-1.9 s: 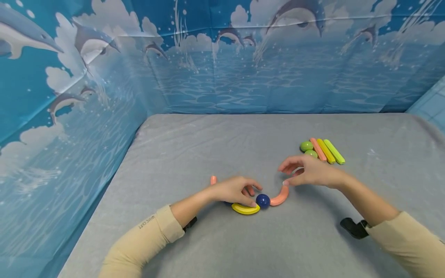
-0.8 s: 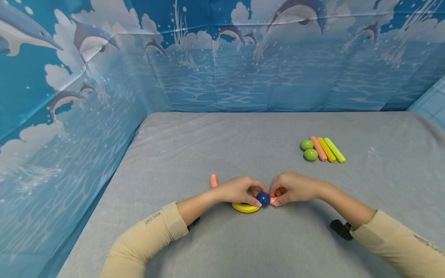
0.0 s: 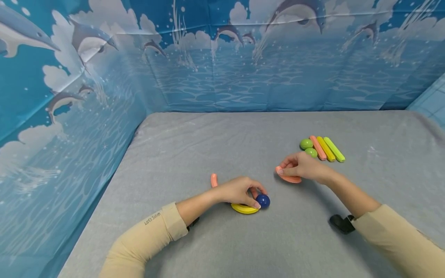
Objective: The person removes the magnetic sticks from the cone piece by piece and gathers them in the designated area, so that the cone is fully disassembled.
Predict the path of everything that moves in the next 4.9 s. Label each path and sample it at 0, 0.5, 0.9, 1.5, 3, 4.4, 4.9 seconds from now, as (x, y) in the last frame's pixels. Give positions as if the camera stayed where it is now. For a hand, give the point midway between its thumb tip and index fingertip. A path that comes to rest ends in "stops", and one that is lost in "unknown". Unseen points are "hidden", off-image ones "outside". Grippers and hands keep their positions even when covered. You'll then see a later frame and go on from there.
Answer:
curved pink magnetic stick: (288, 178) (284, 159) (282, 152) stops
blue magnetic ball: (263, 201) (263, 201) (263, 201) (263, 200) (263, 200) (271, 187) (291, 170)
left hand: (270, 201) (270, 201) (270, 201) (270, 201) (255, 207) stops
right hand: (285, 172) (285, 152) (285, 144) (288, 144) (267, 191) (272, 190) (293, 171)

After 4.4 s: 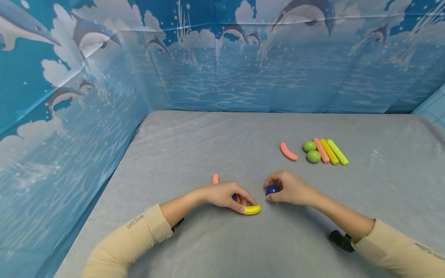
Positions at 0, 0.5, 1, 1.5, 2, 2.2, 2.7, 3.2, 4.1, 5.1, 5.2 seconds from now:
blue magnetic ball: (273, 191) (294, 174) (314, 169) (319, 166) stops
curved pink magnetic stick: (216, 180) (216, 180) (216, 180) (216, 180) (216, 180) (216, 180) (216, 180) (216, 180) (219, 190) stops
left hand: (258, 209) (257, 210) (257, 210) (257, 210) (258, 210) (258, 210) (253, 207) (237, 199) stops
right hand: (274, 194) (295, 175) (314, 168) (320, 165) (321, 166) (322, 167) (321, 161) (282, 178) (248, 210) (248, 209) (250, 206)

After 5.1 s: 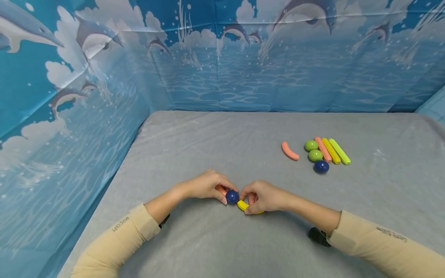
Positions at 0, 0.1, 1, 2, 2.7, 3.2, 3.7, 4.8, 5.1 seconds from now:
curved yellow magnetic stick: (248, 208) (250, 205) (277, 160) (275, 154) (275, 153) (278, 156) stops
blue magnetic ball: (232, 197) (232, 197) (232, 197) (233, 198) (232, 197) (232, 197) (232, 196) (246, 174) (251, 173)
curved pink magnetic stick: (221, 189) (221, 189) (222, 190) (221, 190) (219, 188) (219, 188) (219, 188) (233, 186) (236, 184)
left hand: (240, 198) (240, 198) (240, 198) (240, 198) (240, 193) (229, 176) (229, 181) (242, 186) (248, 185)
right hand: (250, 209) (252, 206) (280, 155) (279, 150) (277, 152) (246, 176) (233, 198) (247, 172) (252, 174)

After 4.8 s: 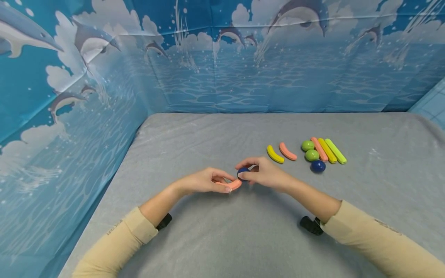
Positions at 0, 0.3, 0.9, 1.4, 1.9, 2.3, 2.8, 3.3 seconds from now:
blue magnetic ball: (243, 174) (248, 173) (258, 176) (278, 171) (304, 173) (318, 177) (322, 176) (323, 179)
curved pink magnetic stick: (231, 186) (234, 185) (241, 189) (240, 182) (246, 177) (250, 169) (256, 166) (262, 164)
left hand: (240, 186) (246, 185) (253, 190) (250, 184) (256, 178) (261, 170) (264, 162) (269, 159)
right hand: (244, 172) (249, 174) (258, 179) (276, 173) (302, 176) (315, 178) (321, 178) (322, 180)

